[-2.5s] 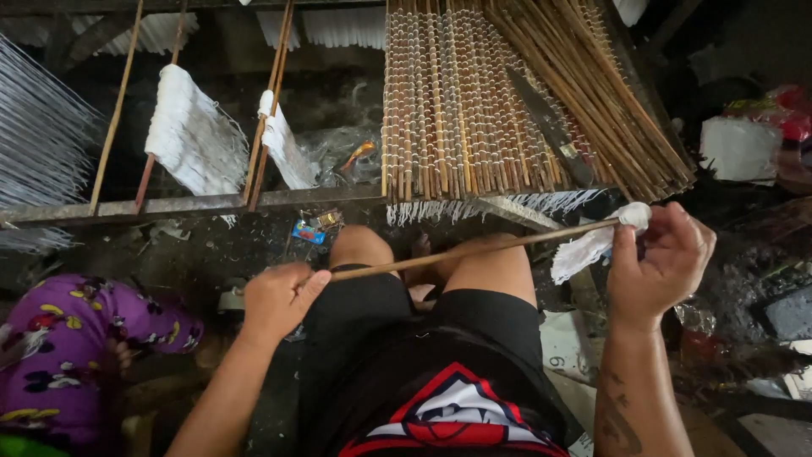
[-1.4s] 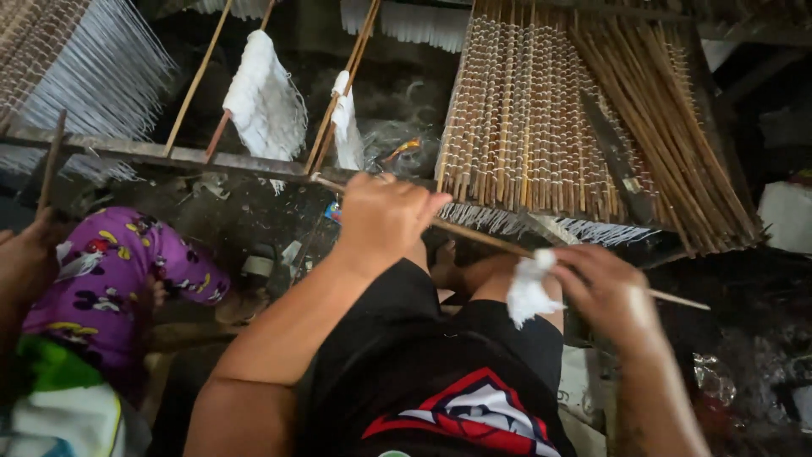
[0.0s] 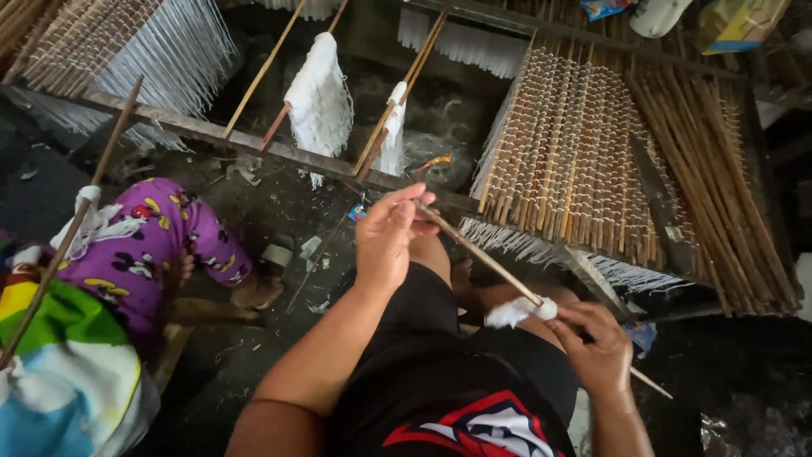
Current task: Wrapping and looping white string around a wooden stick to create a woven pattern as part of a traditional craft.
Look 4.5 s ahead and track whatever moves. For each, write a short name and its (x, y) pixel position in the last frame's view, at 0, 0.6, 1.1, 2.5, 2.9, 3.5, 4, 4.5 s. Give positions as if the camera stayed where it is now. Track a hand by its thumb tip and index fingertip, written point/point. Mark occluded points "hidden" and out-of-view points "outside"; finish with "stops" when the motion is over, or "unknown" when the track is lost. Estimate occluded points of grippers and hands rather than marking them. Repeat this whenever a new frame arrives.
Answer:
thin wooden stick: (533, 297) (547, 287) (327, 168) (539, 324) (631, 370) (605, 368) (594, 382) (583, 370)
bundle of white string: (523, 310) (525, 310) (403, 240) hidden hidden hidden hidden hidden
large steel knife: (657, 198) (657, 198) (657, 198) (810, 304) (639, 370) (721, 393) outside (724, 384)
left hand: (411, 209)/(422, 189) (353, 244)/(322, 218) (367, 195)/(391, 200) (529, 326)/(519, 340) (630, 368)/(606, 377) (615, 371)/(598, 378) (595, 381)/(575, 391) (587, 370)/(586, 370)
right hand: (551, 324)/(559, 312) (562, 315)/(567, 299) (494, 286)/(491, 269) (752, 373)/(798, 343) (620, 420)/(636, 395) (696, 438)/(722, 417) outside (703, 419)/(768, 415)

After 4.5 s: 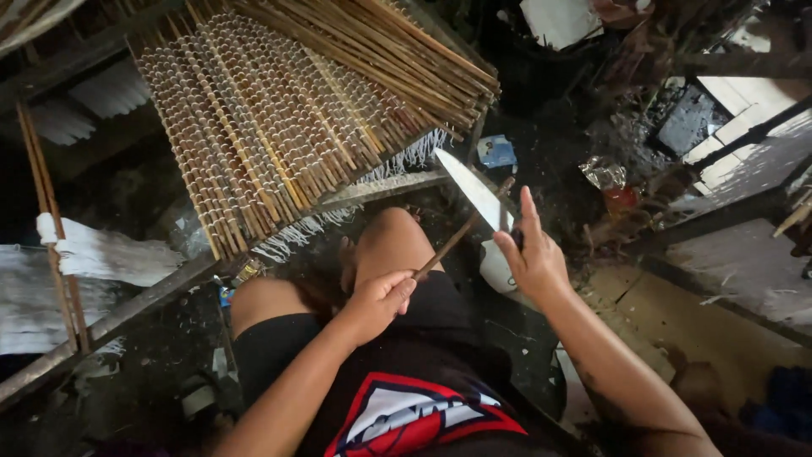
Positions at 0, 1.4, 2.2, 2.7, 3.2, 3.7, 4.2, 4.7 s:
thin wooden stick: (412, 279) (420, 289) (418, 291) (415, 282) (411, 289) (409, 282) (398, 285) (392, 291)
large steel knife: (482, 199) (520, 170) (506, 192) (503, 201) (532, 164) (499, 193) (506, 195) (509, 190)
left hand: (411, 280)/(418, 274) (413, 290)/(428, 295) (411, 292)/(431, 287) (413, 283)/(428, 273) (410, 292)/(421, 278) (413, 285)/(418, 268) stops
right hand: (498, 234)/(528, 187) (528, 215)/(529, 185) (529, 233)/(538, 185) (520, 243)/(548, 179) (557, 216)/(544, 184) (525, 234)/(535, 179) stops

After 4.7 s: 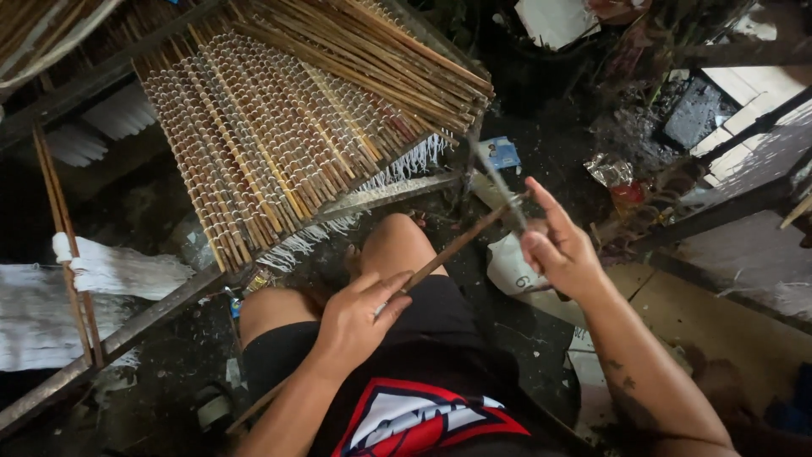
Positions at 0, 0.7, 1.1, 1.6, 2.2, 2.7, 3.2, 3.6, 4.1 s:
thin wooden stick: (393, 298) (391, 294) (387, 297) (386, 296) (393, 286) (405, 291) (408, 274) (406, 284) (393, 283)
large steel knife: (505, 193) (480, 206) (493, 199) (488, 194) (459, 218) (485, 191) (430, 237) (554, 142) (515, 163)
left hand: (408, 300)/(413, 274) (406, 292)/(407, 271) (399, 292)/(403, 265) (396, 293)/(404, 271) (411, 285)/(406, 269) (412, 294)/(418, 268) (420, 275)/(418, 263) (421, 280)/(425, 253) (415, 280)/(415, 260)
right hand: (527, 233)/(534, 179) (504, 244)/(526, 181) (510, 249)/(545, 175) (514, 234)/(529, 179) (479, 258)/(521, 189) (503, 230)/(534, 174) (462, 278)/(455, 243) (559, 195)/(563, 160) (524, 214)/(531, 182)

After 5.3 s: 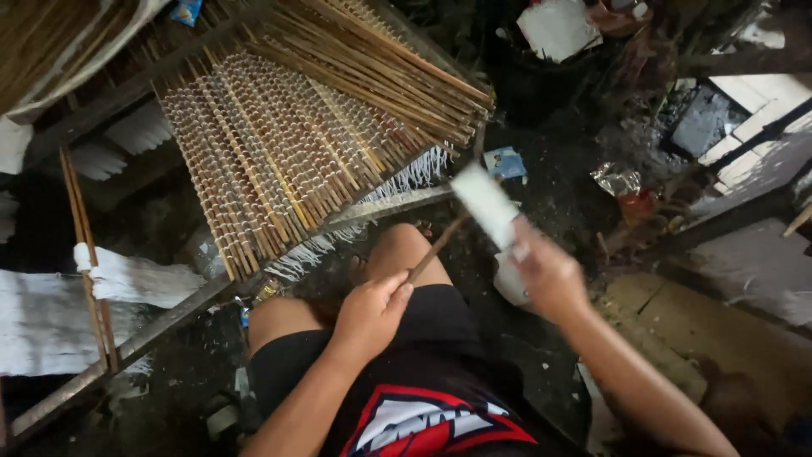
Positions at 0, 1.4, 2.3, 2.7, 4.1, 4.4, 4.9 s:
thin wooden stick: (400, 289) (49, 383) outside outside (134, 361) (174, 350) (224, 328)
bundle of white string: hidden (134, 418) outside outside (189, 359) (203, 375) (263, 342)
large steel knife: (492, 212) (258, 187) stops
left hand: (412, 286)/(409, 274) (76, 406)/(83, 381) outside outside (29, 418)/(25, 404) (87, 397)/(55, 406) (107, 402)/(99, 390)
right hand: (514, 255)/(519, 233) (325, 319)/(319, 319) (421, 277)/(410, 264) (365, 403)/(347, 400) (339, 262)/(321, 249) (391, 237)/(381, 228) (413, 249)/(404, 242)

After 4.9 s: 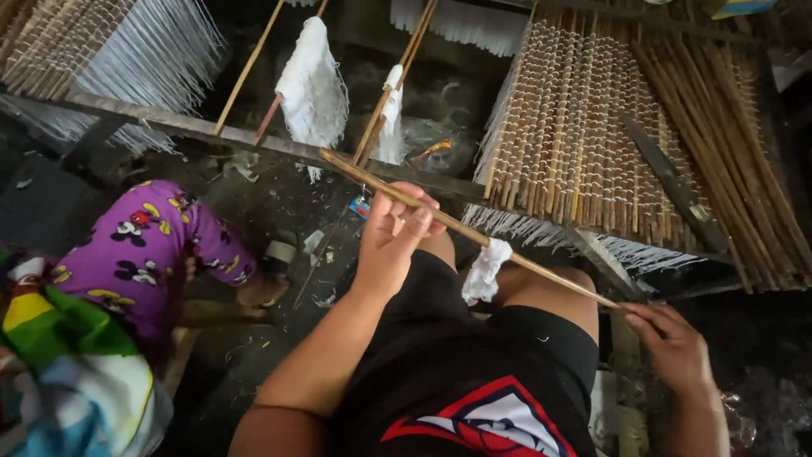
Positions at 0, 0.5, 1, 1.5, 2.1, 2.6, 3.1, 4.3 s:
thin wooden stick: (469, 232) (346, 121) (500, 232) (528, 250) (739, 333) (719, 332) (728, 321) (714, 320)
bundle of white string: (485, 270) (410, 243) hidden hidden (654, 350) (634, 346) (645, 338) (642, 336)
large steel knife: (672, 182) (672, 182) (710, 156) outside outside outside outside outside
left hand: (428, 216)/(425, 202) (389, 185)/(389, 147) (486, 253)/(486, 246) (516, 265)/(527, 246) (724, 337)/(715, 342) (720, 331)/(712, 330) (732, 331)/(725, 322) (715, 327)/(703, 316)
right hand: (628, 319)/(621, 305) (549, 335)/(546, 324) (678, 202)/(685, 188) (762, 219)/(804, 185) (770, 438)/(786, 407) (790, 456)/outside (755, 440)/(774, 416) (789, 435)/outside

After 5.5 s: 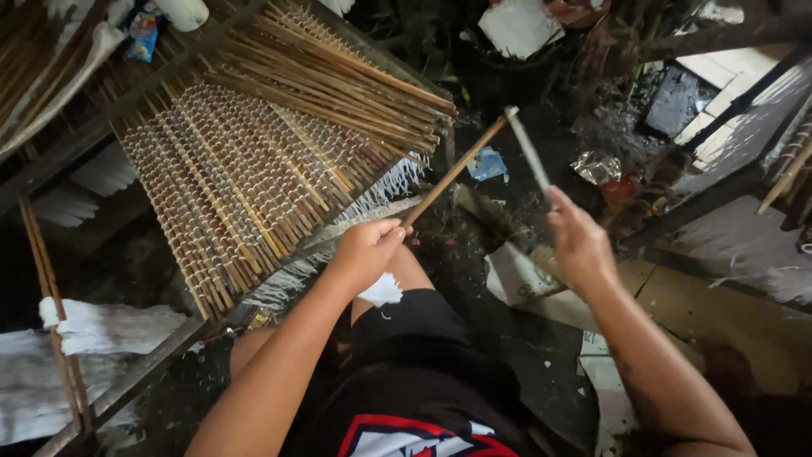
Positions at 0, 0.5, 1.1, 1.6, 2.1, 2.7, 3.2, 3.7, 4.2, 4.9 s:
thin wooden stick: (403, 226) (402, 243) (385, 238) (385, 254) (351, 270) outside outside outside outside (129, 421)
bundle of white string: (381, 289) (373, 299) (369, 303) (367, 304) (343, 308) outside outside outside outside (197, 418)
large steel knife: (534, 165) (578, 154) (512, 161) (523, 155) (515, 153) (276, 134) (260, 189) stops
left hand: (407, 237)/(408, 228) (396, 246)/(407, 249) (383, 242)/(396, 256) (379, 248)/(394, 264) (347, 274)/(355, 272) outside outside outside outside outside
right hand: (550, 222)/(543, 199) (577, 206)/(577, 184) (535, 213)/(532, 185) (541, 212)/(534, 196) (530, 204)/(525, 186) (320, 144)/(313, 129) (339, 330)/(335, 326) (332, 340)/(315, 352) (297, 338)/(315, 330) (325, 308)/(306, 299)

